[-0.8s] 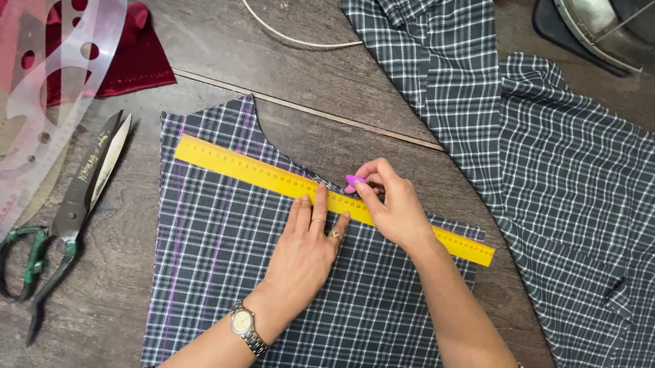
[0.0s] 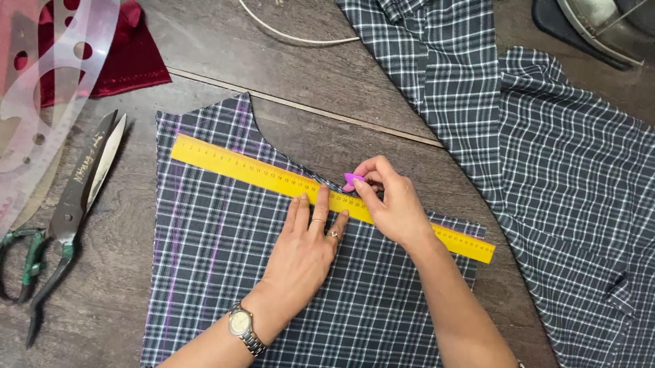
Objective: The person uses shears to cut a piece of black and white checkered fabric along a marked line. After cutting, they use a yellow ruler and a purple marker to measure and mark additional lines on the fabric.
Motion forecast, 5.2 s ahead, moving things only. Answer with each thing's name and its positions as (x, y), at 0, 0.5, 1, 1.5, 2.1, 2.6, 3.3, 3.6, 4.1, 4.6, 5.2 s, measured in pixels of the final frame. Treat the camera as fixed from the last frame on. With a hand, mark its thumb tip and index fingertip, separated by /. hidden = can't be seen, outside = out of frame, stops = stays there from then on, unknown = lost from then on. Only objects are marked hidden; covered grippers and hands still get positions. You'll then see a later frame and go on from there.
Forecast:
yellow ruler: (332, 199) (333, 200) (334, 201) (332, 203) (333, 200) (334, 200) (327, 197) (319, 196) (312, 194) (331, 200) (328, 196)
purple tailor's chalk: (353, 179) (354, 179) (353, 179) (326, 178) (324, 169) (324, 170) (354, 179) (413, 202) (466, 219) (325, 167) (334, 172)
left hand: (330, 244)/(346, 213) (329, 243)/(347, 213) (330, 239)/(345, 211) (329, 239)/(343, 212) (334, 244)/(345, 210) (337, 238)/(350, 213) (363, 232)/(391, 222) (359, 232)/(387, 223) (353, 254)/(387, 221) (366, 232)/(380, 223) (370, 233)/(393, 223)
right hand: (354, 181)/(354, 178) (353, 181)/(354, 179) (354, 181)/(354, 179) (325, 177)/(326, 181) (322, 171)/(322, 172) (324, 176)/(322, 173) (353, 189)/(348, 187) (416, 209)/(410, 208) (469, 226)/(464, 226) (328, 170)/(326, 164) (335, 180)/(329, 179)

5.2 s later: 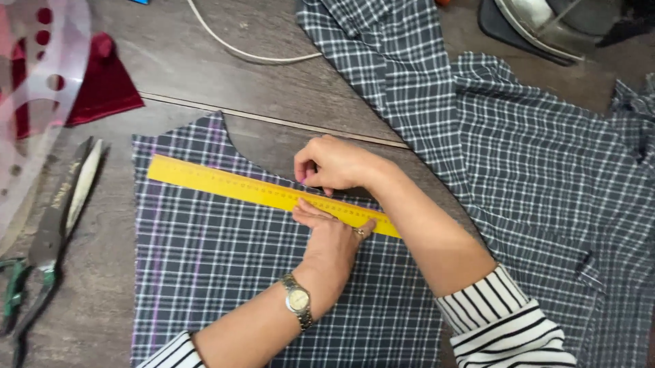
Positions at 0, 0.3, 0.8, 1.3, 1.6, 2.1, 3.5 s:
yellow ruler: (305, 202) (298, 203) (314, 208) (316, 211) (291, 216) (202, 199) (203, 172)
purple tailor's chalk: (306, 179) (383, 195) (416, 211) (336, 234) (302, 240) (250, 145) (233, 114)
left hand: (348, 235)/(370, 223) (341, 230)/(366, 222) (330, 226)/(340, 207) (274, 205)/(274, 186) (246, 186)/(240, 171) (169, 133)/(164, 130) (211, 122)/(170, 103)
right hand: (308, 186)/(302, 186) (382, 206)/(378, 205) (420, 212)/(412, 207) (339, 239)/(337, 236) (307, 247)/(301, 238) (254, 151)/(259, 141) (236, 117)/(239, 113)

